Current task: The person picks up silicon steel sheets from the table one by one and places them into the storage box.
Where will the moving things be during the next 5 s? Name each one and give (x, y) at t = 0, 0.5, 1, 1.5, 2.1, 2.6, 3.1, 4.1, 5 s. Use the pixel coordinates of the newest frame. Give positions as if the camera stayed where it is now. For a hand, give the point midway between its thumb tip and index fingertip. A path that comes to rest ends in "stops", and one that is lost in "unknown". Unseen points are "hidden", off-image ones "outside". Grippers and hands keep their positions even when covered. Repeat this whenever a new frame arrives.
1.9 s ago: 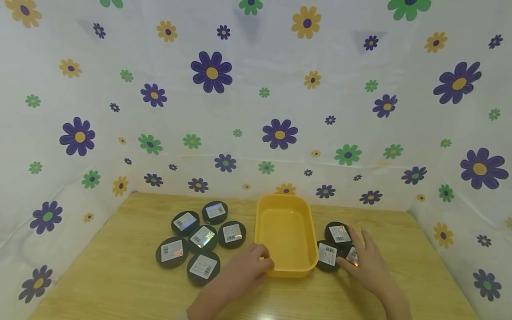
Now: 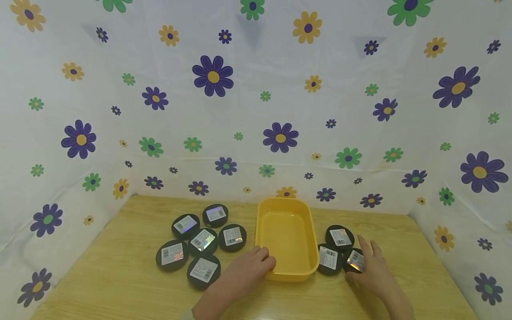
round black disc with barcode label: (355, 261) (356, 261) (356, 261) (356, 262) (358, 265) (360, 268) (362, 270) (369, 274) (367, 262)
right hand: (339, 249) (339, 249) (339, 250) (339, 251) (342, 253) (343, 254) (345, 256) (351, 260) (350, 249)

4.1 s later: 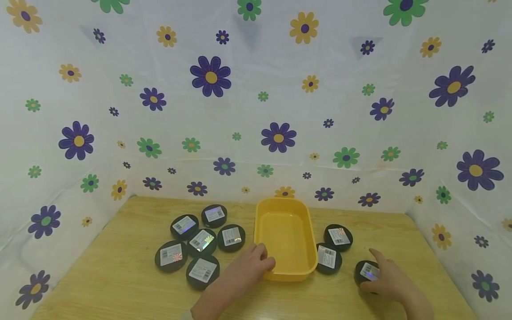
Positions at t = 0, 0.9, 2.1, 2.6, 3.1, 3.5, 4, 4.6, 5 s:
round black disc with barcode label: (367, 273) (366, 260) (361, 258) (358, 257) (352, 250) (347, 249) (338, 250) (325, 247) (316, 245)
right hand: (350, 259) (348, 248) (347, 250) (342, 250) (336, 245) (331, 243) (323, 244) (312, 240) (303, 237)

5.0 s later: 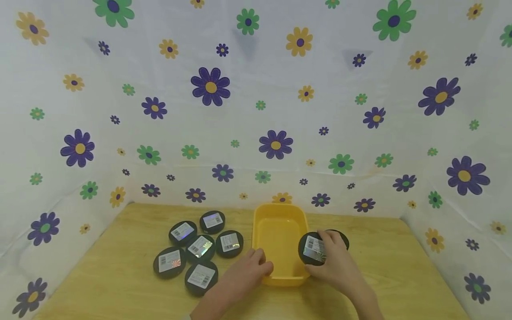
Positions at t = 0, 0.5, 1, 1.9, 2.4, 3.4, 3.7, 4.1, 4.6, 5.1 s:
round black disc with barcode label: (313, 249) (302, 248) (292, 248) (277, 255) (275, 258) (274, 260) (274, 260) stops
right hand: (301, 241) (290, 241) (280, 241) (265, 250) (263, 253) (263, 254) (262, 255) (262, 255) (263, 250) (264, 250)

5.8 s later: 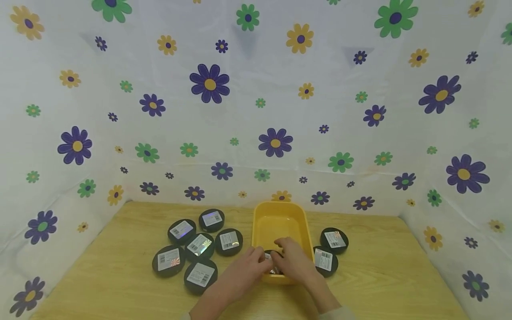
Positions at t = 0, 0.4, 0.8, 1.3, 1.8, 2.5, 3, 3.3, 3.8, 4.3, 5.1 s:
right hand: (264, 242) (267, 234) (288, 226) (312, 226) (326, 231) (334, 238) (334, 241) (324, 244) (315, 249) (313, 252) (310, 251)

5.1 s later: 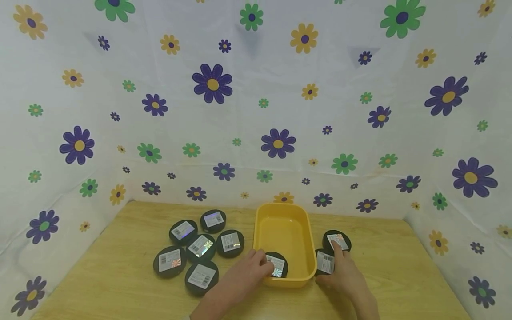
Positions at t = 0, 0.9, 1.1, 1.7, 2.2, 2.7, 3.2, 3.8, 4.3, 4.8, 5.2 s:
round black disc with barcode label: (326, 263) (327, 263) (328, 264) (331, 268) (337, 261) (341, 259) (346, 255) (348, 248) (346, 247) (342, 244) (336, 242)
right hand: (313, 254) (315, 255) (317, 257) (319, 263) (325, 259) (330, 254) (331, 251) (333, 244) (332, 243) (328, 240) (323, 237)

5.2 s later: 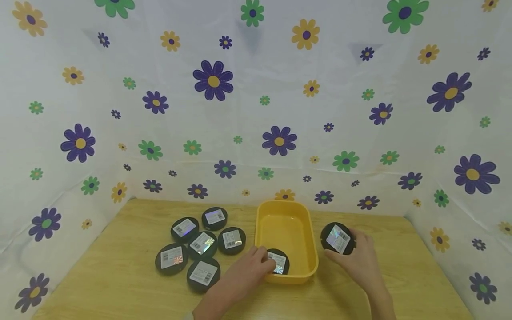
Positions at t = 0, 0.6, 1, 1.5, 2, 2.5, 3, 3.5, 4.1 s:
round black disc with barcode label: (338, 239) (323, 238) (309, 235) (301, 234) (297, 234) (291, 231) (284, 232) (279, 232) (274, 224)
right hand: (324, 235) (310, 235) (298, 231) (291, 230) (288, 231) (281, 228) (275, 232) (270, 232) (266, 223)

